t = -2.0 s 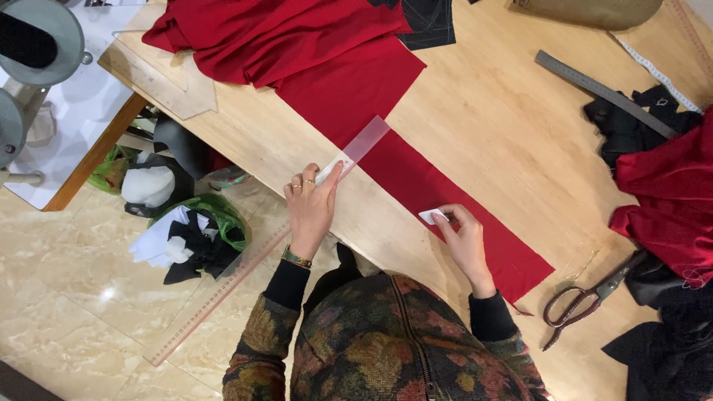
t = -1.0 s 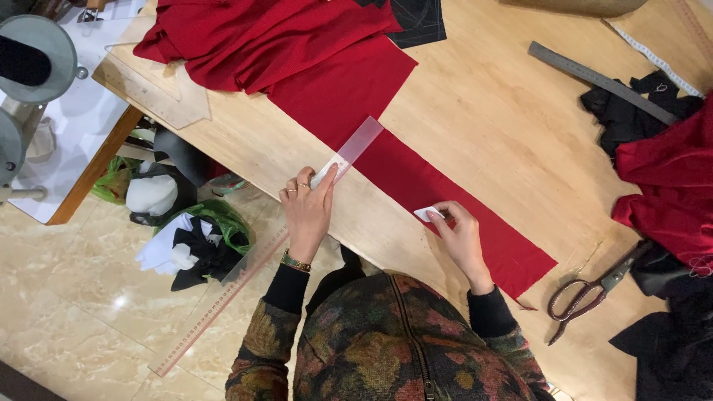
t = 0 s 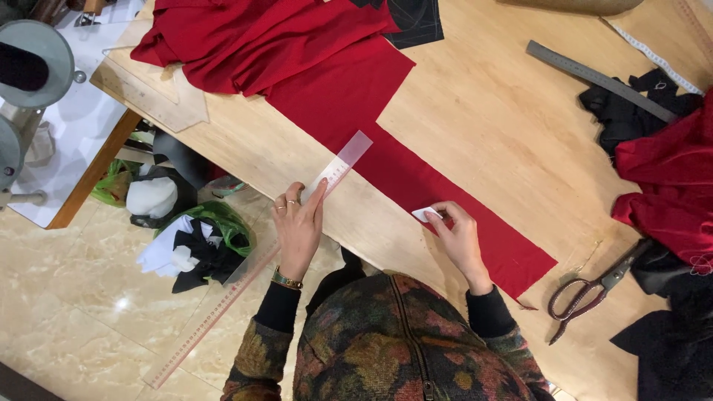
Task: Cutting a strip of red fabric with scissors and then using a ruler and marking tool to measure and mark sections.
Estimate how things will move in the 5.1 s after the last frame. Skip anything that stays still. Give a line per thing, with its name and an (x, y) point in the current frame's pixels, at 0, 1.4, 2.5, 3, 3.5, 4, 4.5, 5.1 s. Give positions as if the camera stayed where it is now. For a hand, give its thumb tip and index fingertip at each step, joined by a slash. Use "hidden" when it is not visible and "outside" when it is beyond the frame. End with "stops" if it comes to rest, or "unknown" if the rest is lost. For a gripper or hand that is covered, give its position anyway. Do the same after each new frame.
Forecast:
long clear plastic ruler: (257, 260) (260, 263) (278, 254) (338, 220) (374, 209) (401, 201) (439, 216) (440, 212)
white tailor's chalk: (426, 215) (391, 161) (578, 273) (620, 279) (492, 321) (510, 305) (542, 301) (541, 300)
left hand: (320, 200)/(325, 185) (342, 181)/(345, 169) (340, 170)/(334, 144) (342, 177)/(339, 148) unknown
right hand: (426, 213)/(428, 212) (393, 164)/(393, 156) (586, 275)/(587, 281) (631, 282)/(627, 284) (501, 319)/(492, 313) (515, 304)/(517, 302) (546, 295)/(539, 301) (548, 294)/(542, 298)

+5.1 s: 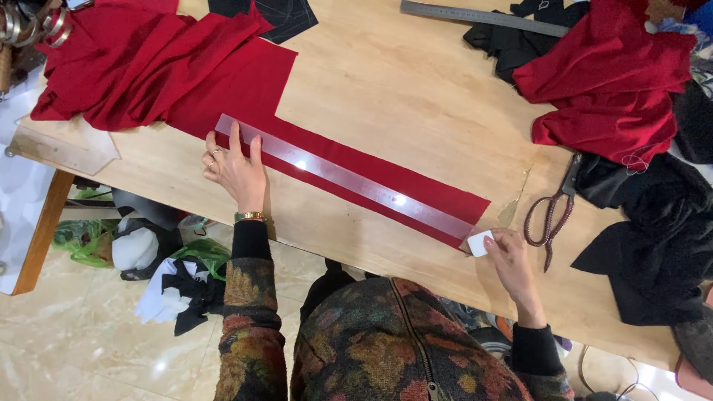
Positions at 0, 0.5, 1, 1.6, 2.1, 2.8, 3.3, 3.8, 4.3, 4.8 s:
white tailor's chalk: (481, 243) (503, 252) (515, 247) (511, 247) (508, 246) (503, 241) (326, 136) (280, 123) (419, 181) (378, 169)
left hand: (257, 137)/(235, 125) (258, 137)/(238, 126) (261, 137)/(239, 126) (259, 136)/(237, 126) (261, 136)/(237, 124) (335, 172)/(302, 154) (357, 183)/(303, 154) (353, 182)/(302, 151) (355, 183)/(307, 154) (432, 254)/(427, 215)
right hand: (484, 235)/(484, 241) (513, 249)/(507, 253) (526, 246)/(515, 245) (521, 242)/(513, 242) (519, 244)/(511, 244) (512, 236)/(509, 235) (324, 137)/(324, 122) (278, 126)/(272, 114) (415, 177)/(408, 170) (377, 169)/(373, 158)

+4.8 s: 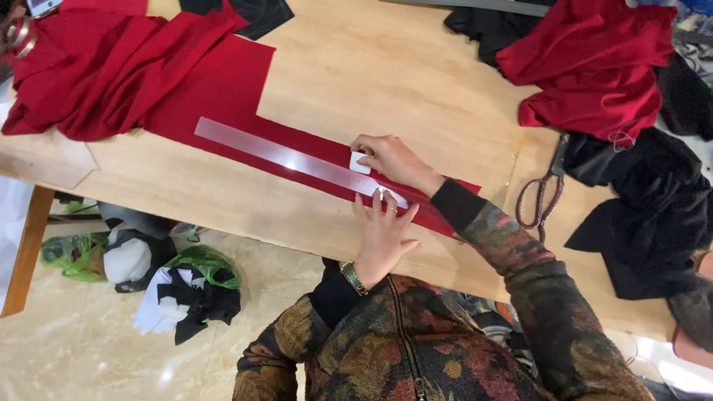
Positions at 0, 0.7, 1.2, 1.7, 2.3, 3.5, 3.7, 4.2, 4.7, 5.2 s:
long clear plastic ruler: (345, 178) (350, 179) (346, 180) (344, 179) (372, 201) (375, 243) (390, 255) (375, 248) (350, 193) (357, 193)
white tailor's chalk: (361, 163) (429, 183) (518, 218) (470, 237) (416, 272) (426, 308) (427, 310) (427, 293) (483, 246) (485, 241)
left hand: (420, 245)/(414, 206) (442, 253)/(439, 218) (434, 242)/(438, 215) (391, 209)/(389, 187) (380, 205)/(379, 190) (361, 229)/(374, 219) (375, 245)/(392, 234) (300, 219)/(308, 207) (280, 178)/(282, 163) (310, 194)/(313, 183)
right hand: (359, 164)/(355, 153) (427, 185)/(421, 174) (511, 215)/(505, 207) (472, 238)/(477, 235) (423, 272)/(426, 273) (429, 306)/(432, 306) (430, 307)/(433, 309) (430, 288)/(431, 288) (488, 242)/(491, 240) (491, 238)/(496, 239)

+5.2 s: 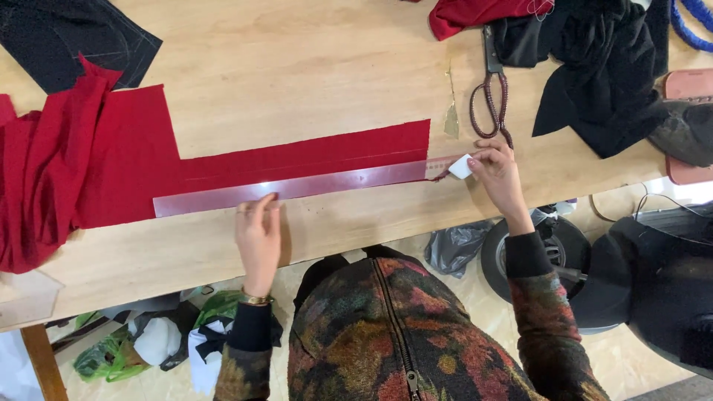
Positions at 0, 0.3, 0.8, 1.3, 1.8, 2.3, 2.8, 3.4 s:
long clear plastic ruler: (321, 184) (321, 183) (321, 184) (320, 185) (319, 184) (318, 185) (320, 189) (409, 175)
white tailor's chalk: (461, 167) (464, 163) (411, 193) (391, 193) (418, 187) (460, 197) (420, 216) (426, 207)
left hand: (277, 207)/(275, 195) (345, 205)/(350, 195) (405, 171)/(415, 174) (404, 177)/(418, 173) (403, 178)/(420, 171) (391, 183)/(397, 168) (333, 196)/(324, 185) (363, 196)/(362, 171)
right hand: (466, 162)/(471, 160) (473, 158)/(477, 160) (418, 200)/(417, 200) (398, 200)/(399, 197) (425, 196)/(425, 197) (466, 203)/(474, 203) (418, 216)/(423, 214) (431, 211)/(439, 210)

